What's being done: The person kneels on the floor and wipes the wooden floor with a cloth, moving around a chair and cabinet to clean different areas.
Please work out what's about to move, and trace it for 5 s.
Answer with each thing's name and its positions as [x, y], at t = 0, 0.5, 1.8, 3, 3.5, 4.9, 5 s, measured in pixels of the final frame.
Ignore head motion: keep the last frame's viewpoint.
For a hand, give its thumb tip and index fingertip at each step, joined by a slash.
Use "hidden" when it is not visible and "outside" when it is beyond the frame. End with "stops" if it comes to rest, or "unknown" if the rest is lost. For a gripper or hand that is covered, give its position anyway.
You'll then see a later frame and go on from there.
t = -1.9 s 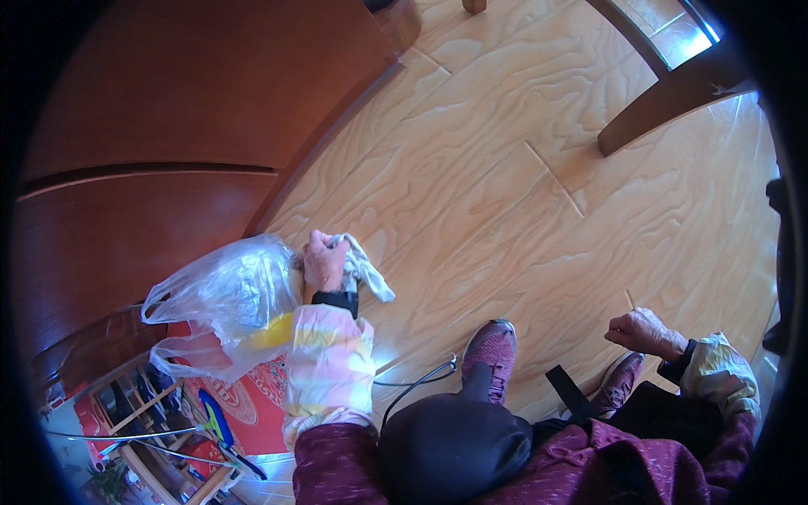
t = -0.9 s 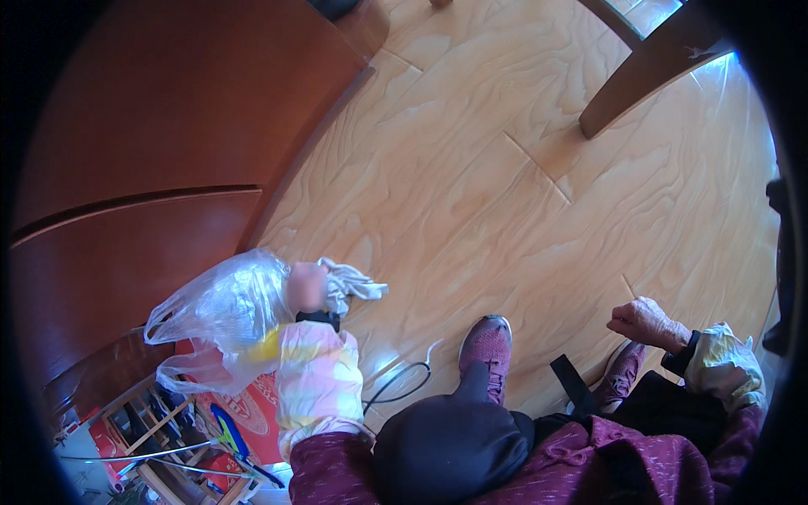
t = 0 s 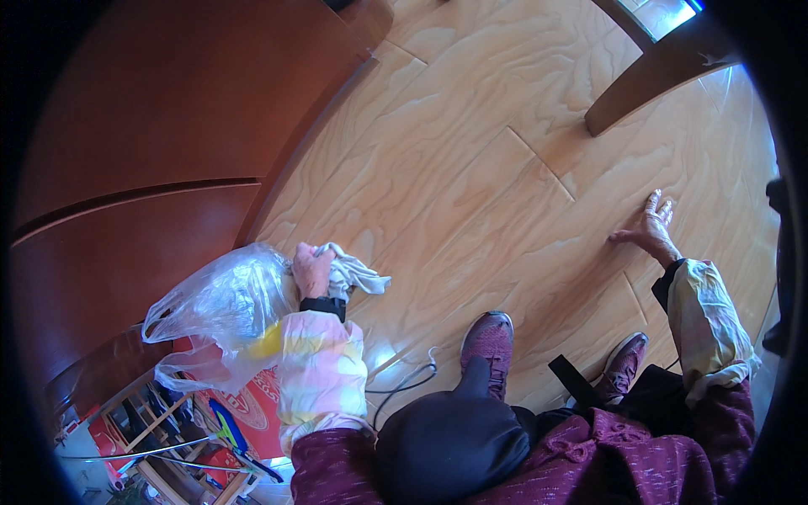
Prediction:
white cleaning cloth: [347, 269] [350, 266] [345, 269] [348, 135] [338, 115] [278, 232] [276, 239]
left hand: [330, 254]/[313, 254] [336, 249]/[317, 249] [330, 251]/[313, 252] [371, 154]/[358, 126] [346, 133]/[348, 110] [294, 234]/[284, 214] [288, 246]/[275, 226]
right hand: [614, 238]/[660, 191] [616, 230]/[662, 199] [615, 230]/[664, 205] stops

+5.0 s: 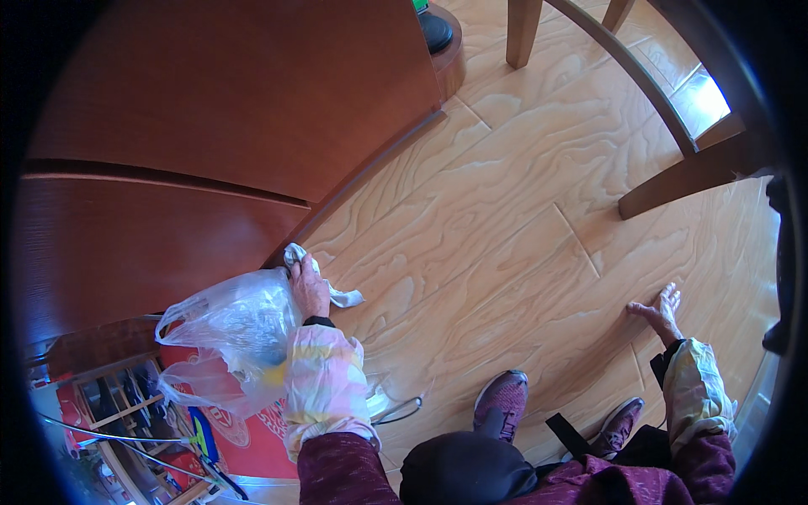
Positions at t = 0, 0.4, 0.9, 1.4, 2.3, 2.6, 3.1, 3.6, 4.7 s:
white cleaning cloth: [304, 265] [322, 233] [331, 222] [456, 140] [424, 147] [433, 112] [437, 135] [332, 255] [324, 227]
left hand: [315, 275]/[307, 252] [330, 247]/[328, 225] [350, 224]/[346, 200] [481, 152]/[486, 135] [434, 161]/[438, 143] [442, 118]/[437, 104] [439, 149]/[439, 136] [340, 272]/[328, 251] [336, 243]/[333, 216]

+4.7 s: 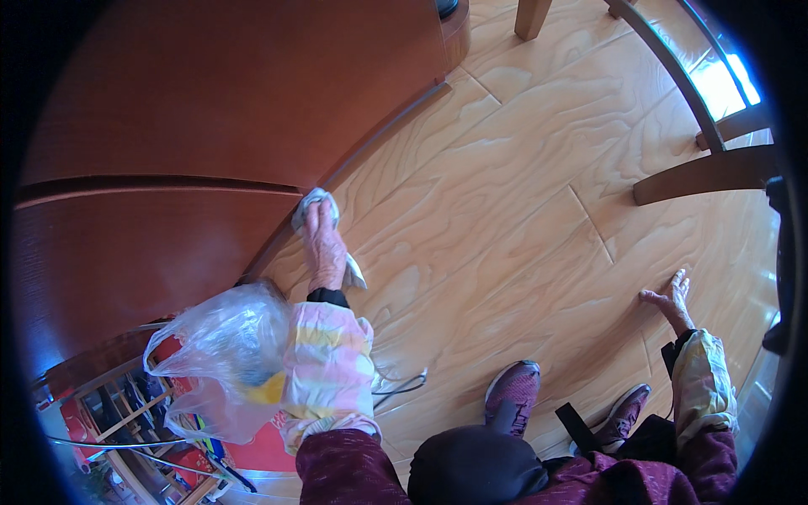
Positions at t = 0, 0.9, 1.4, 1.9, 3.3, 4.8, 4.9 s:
white cleaning cloth: [317, 213] [339, 230] [346, 230] [310, 273] [315, 255] [395, 142] [399, 137]
left hand: [330, 229]/[326, 201] [353, 260]/[347, 234] [378, 233]/[361, 211] [296, 270]/[278, 255] [310, 246]/[295, 238] [407, 156]/[408, 132] [414, 146]/[415, 123]

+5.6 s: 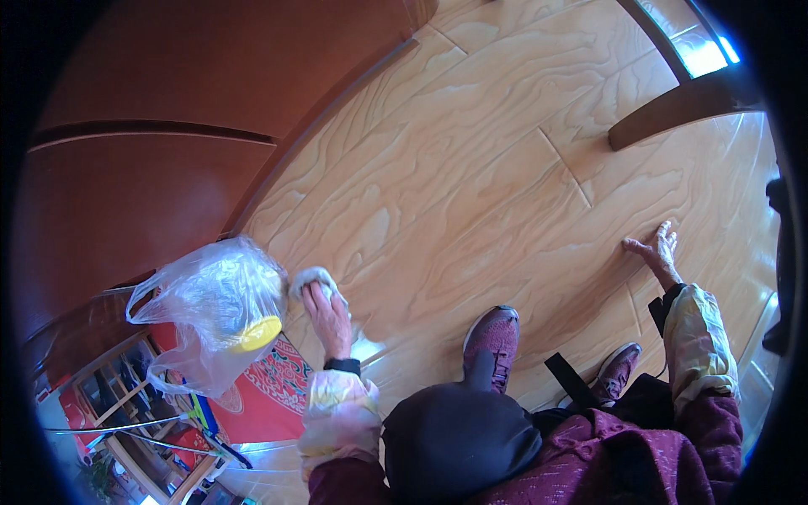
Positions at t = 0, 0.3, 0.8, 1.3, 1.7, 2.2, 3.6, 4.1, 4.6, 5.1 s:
white cleaning cloth: [316, 288] [350, 255] [311, 271] [322, 226] [332, 274] [392, 254] [317, 278] [532, 125] [328, 202] [376, 234]
left hand: [334, 295]/[311, 282] [391, 263]/[356, 244] [328, 283]/[316, 263] [326, 241]/[327, 217] [347, 281]/[328, 259] [400, 280]/[397, 256] [321, 278]/[307, 260] [530, 153]/[543, 126] [338, 217]/[324, 195] [394, 250]/[380, 225]

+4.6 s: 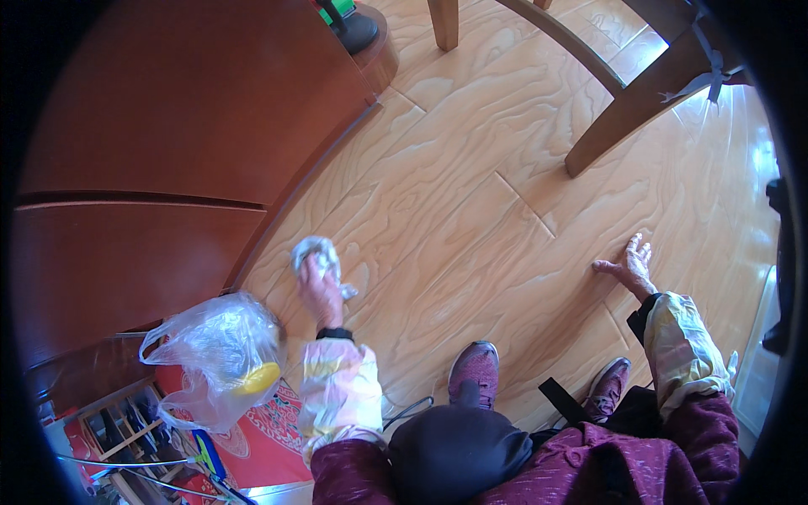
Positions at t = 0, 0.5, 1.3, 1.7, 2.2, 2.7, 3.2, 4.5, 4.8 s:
white cleaning cloth: [317, 259] [361, 285] [343, 232] [334, 224] [344, 231] [428, 271] [421, 250] [402, 350] [428, 322]
left hand: [327, 271]/[313, 252] [378, 299]/[363, 277] [359, 238]/[348, 218] [341, 236]/[333, 218] [357, 231]/[339, 212] [428, 298]/[431, 262] [424, 274]/[415, 242] [389, 378]/[405, 355] [424, 335]/[445, 324]

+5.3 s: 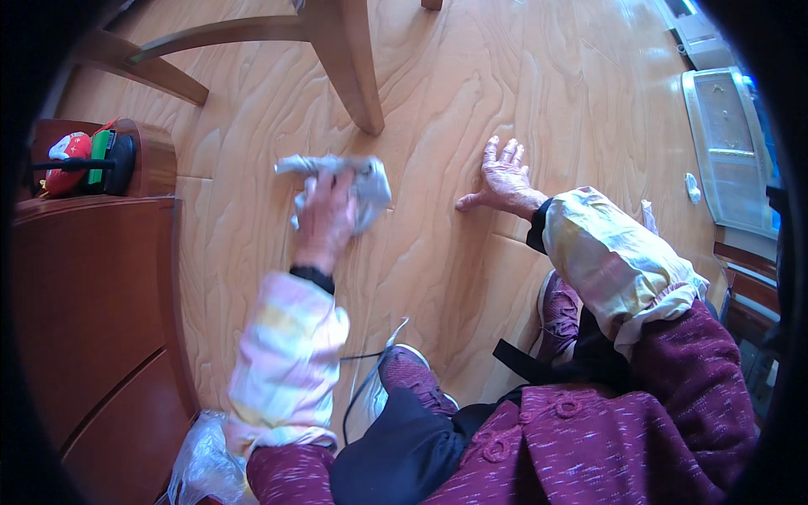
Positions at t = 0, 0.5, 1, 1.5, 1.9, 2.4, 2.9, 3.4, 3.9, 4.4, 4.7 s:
white cleaning cloth: [346, 187] [342, 347] [419, 162] [412, 320] [422, 225] [468, 110] [447, 263] [489, 193] [466, 169] [462, 184] [459, 182]
left hand: [350, 199]/[350, 173] [351, 370]/[361, 361] [417, 169]/[438, 151] [412, 346]/[430, 337] [407, 235]/[420, 225] [472, 126]/[476, 109] [443, 274]/[454, 257] [483, 195]/[488, 167] [478, 175]/[478, 146] [470, 203]/[465, 173] [474, 199]/[473, 165]
right hand: [461, 207]/[499, 140] [510, 189]/[504, 164] [529, 301]/[522, 278] [532, 286]/[526, 270] [538, 286]/[532, 273] [545, 285]/[540, 274] [536, 279]/[532, 270] [517, 215]/[511, 193] [493, 191]/[492, 152] [486, 215]/[481, 170] [485, 218]/[483, 177]

